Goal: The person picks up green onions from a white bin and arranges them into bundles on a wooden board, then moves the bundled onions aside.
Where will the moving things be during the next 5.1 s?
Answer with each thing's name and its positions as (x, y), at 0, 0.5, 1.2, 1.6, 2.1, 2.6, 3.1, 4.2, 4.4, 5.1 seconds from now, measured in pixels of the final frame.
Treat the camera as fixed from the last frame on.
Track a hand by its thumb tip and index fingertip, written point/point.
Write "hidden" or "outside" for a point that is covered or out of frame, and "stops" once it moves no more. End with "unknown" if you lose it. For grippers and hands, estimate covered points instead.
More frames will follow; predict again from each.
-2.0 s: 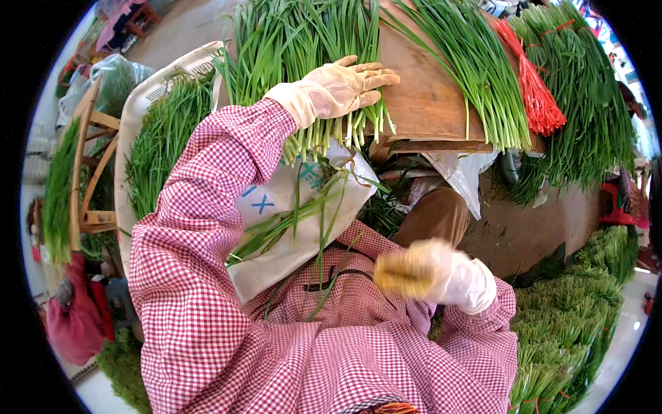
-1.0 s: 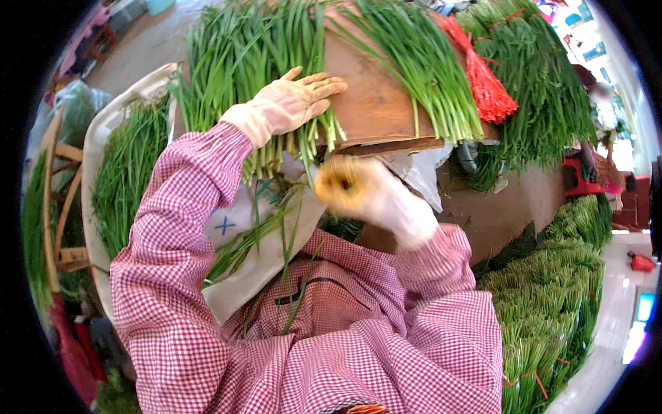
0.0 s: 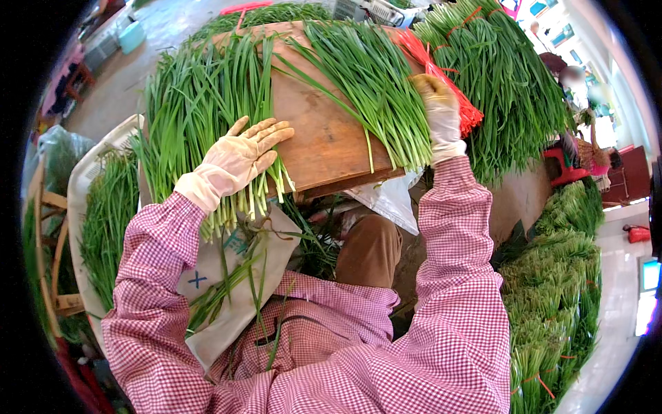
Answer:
large bunch of green onions: (212, 119) (212, 119) (225, 137) (239, 137) (225, 134) (221, 137) (211, 148) (231, 180) (227, 179) (234, 189)
left hand: (271, 157)/(289, 132) (204, 120)/(210, 79) (195, 173)/(162, 142) (212, 179)/(185, 144) (210, 192)/(182, 151) (185, 195)/(169, 159) (160, 211)/(165, 180) (202, 233)/(207, 209) (211, 230)/(223, 213) (209, 232)/(229, 220)
right hand: (416, 81)/(414, 82) (354, 256)/(355, 245) (278, 162)/(291, 143) (295, 160)/(302, 143) (236, 206)/(231, 186) (232, 199)/(247, 192) (248, 178)/(264, 161) (271, 219)/(266, 200) (263, 220)/(254, 212) (264, 230)/(256, 217)

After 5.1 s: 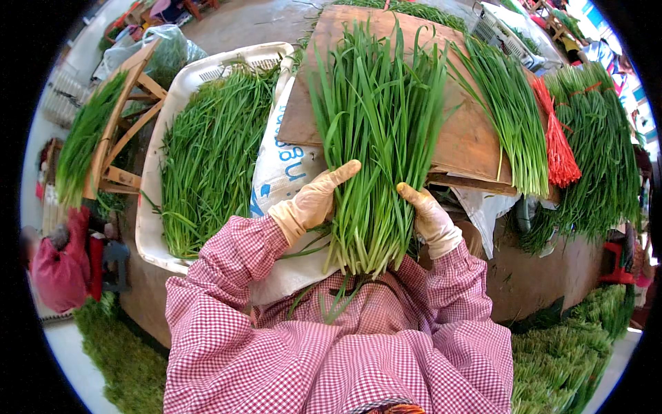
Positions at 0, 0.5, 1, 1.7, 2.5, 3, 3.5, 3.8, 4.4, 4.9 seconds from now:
large bunch of green onions: (374, 145) (403, 112) (444, 27) (457, 29) (450, 65) (448, 67) (402, 162) (408, 142) (351, 112) (311, 105)
left hand: (354, 166)/(367, 167) (412, 135)/(419, 110) (443, 77)/(437, 21) (480, 49)/(473, 33) (488, 62)/(485, 57) (492, 63)/(482, 47) (401, 109)/(386, 91) (438, 124)/(433, 121) outside/(365, 1) (263, 0)/outside
right hand: (401, 188)/(388, 177) (400, 163)/(401, 121) (431, 66)/(431, 44) (437, 58)/(437, 52) (490, 111)/(449, 87) (424, 82)/(412, 68) (444, 129)/(395, 118) (416, 149)/(371, 142) (422, 200)/(405, 206) (450, 169)/(420, 149)

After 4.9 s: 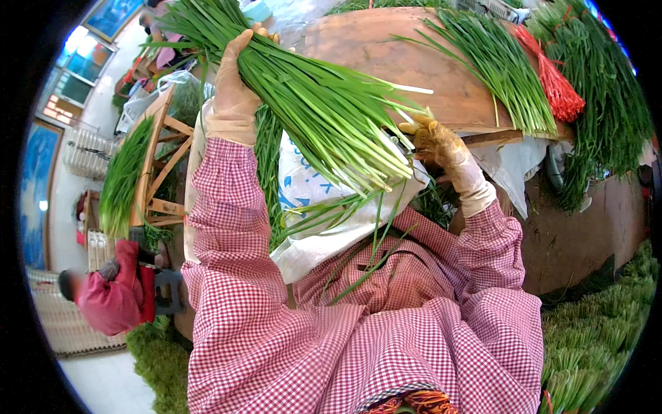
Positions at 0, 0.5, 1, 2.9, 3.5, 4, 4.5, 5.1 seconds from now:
large bunch of green onions: (305, 103) (308, 97) (292, 106) (284, 101) (311, 104) (293, 86) (294, 101) (287, 114)
left hand: (241, 36)/(259, 25) (229, 39)/(249, 20) (221, 51)/(235, 38) (206, 64)/(215, 57) (242, 57)/(253, 46) (194, 49)/(203, 42) (204, 62)/(218, 53) (209, 72)/(220, 58)
right hand: (439, 125)/(413, 118) (400, 117)/(396, 98) (420, 112)/(417, 105) (401, 129)/(394, 133) (388, 144)/(384, 127) (423, 165)/(421, 167) (409, 128)/(401, 106) (406, 136)/(396, 129)

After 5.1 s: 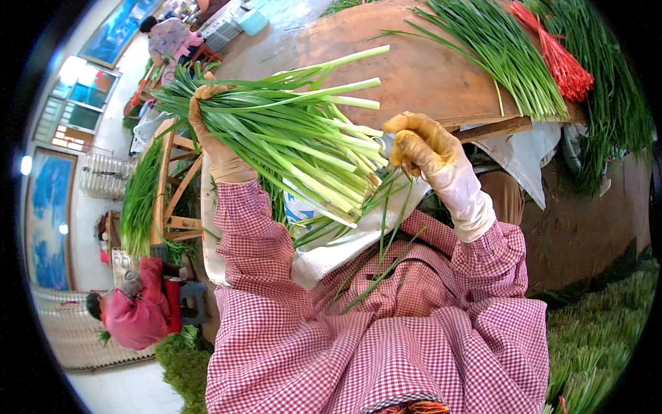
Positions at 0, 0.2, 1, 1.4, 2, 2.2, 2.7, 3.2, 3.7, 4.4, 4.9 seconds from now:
large bunch of green onions: (279, 129) (287, 128) (302, 132) (305, 135) (274, 126) (247, 116) (280, 128) (281, 126) (258, 101) (243, 99) (254, 93)
left hand: (196, 101)/(205, 85) (195, 99)/(206, 82) (224, 91)/(240, 73) (218, 92)/(234, 73) (196, 101)/(205, 92) (168, 107)/(176, 101) (188, 94)/(195, 86) (195, 98)/(203, 87) (180, 86)/(182, 83) (166, 98)/(168, 94) (176, 79)/(183, 73)
right hand: (396, 141)/(387, 134) (381, 149)/(378, 147) (359, 119)/(351, 103) (369, 124)/(359, 118) (423, 166)/(411, 173) (439, 227)/(441, 222) (351, 120)/(330, 112) (419, 132)/(392, 137) (375, 130)/(372, 119) (390, 171)/(392, 148) (404, 214)/(400, 213)

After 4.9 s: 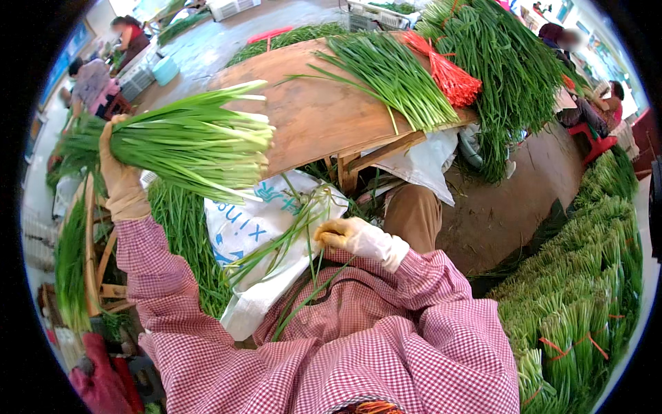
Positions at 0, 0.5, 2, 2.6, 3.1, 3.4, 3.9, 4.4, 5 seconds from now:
large bunch of green onions: (176, 143) (338, 103) (367, 89) (366, 96) stops
left hand: (109, 126)/(115, 120) (317, 36)/(322, 39) (369, 101)/(344, 82) (342, 111)/(328, 91) (388, 73)/(390, 49) (393, 72)/(396, 50) (397, 74)/(392, 51) (389, 77)/(386, 55) (414, 80)/(418, 62)
right hand: (323, 238)/(319, 239) (329, 247)/(324, 252) (426, 114)/(430, 105) (436, 104)/(442, 97) (405, 90)/(412, 90) (408, 94)/(413, 96) (409, 91)/(413, 94) (412, 90)/(414, 94) (429, 83)/(427, 77)

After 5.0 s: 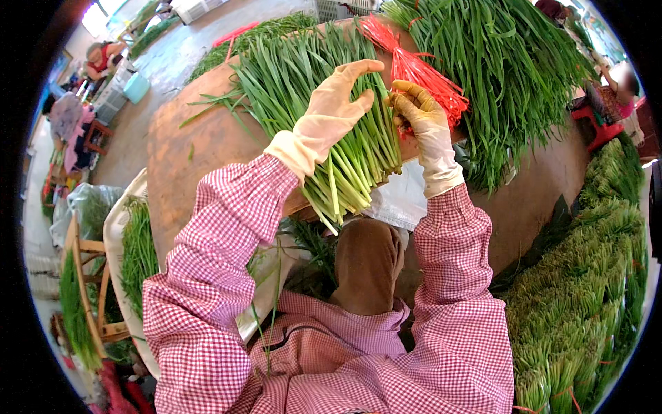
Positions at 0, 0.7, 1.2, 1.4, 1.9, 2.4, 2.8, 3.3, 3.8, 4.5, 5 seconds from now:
single green onion leaf: (389, 103) (401, 130) (523, 299) hidden hidden hidden hidden hidden hidden hidden hidden
left hand: (370, 97)/(376, 69) (377, 120)/(383, 107) (382, 114)/(384, 108) (372, 99)/(382, 81) (286, 165)/(270, 126) (281, 164)/(258, 132) (278, 143)/(262, 119) (266, 170)/(252, 142) (305, 157)/(286, 119) (302, 165)/(314, 156) (288, 150)/(283, 123)
right hand: (394, 97)/(393, 86) (436, 164)/(434, 155) (495, 317)/(489, 315) (348, 284)/(335, 265) (397, 90)/(394, 84) (395, 109)/(401, 94) (376, 130)/(384, 107) (309, 244)/(310, 231) (324, 166)/(348, 156) (350, 152)/(362, 142) (351, 224)/(350, 219)

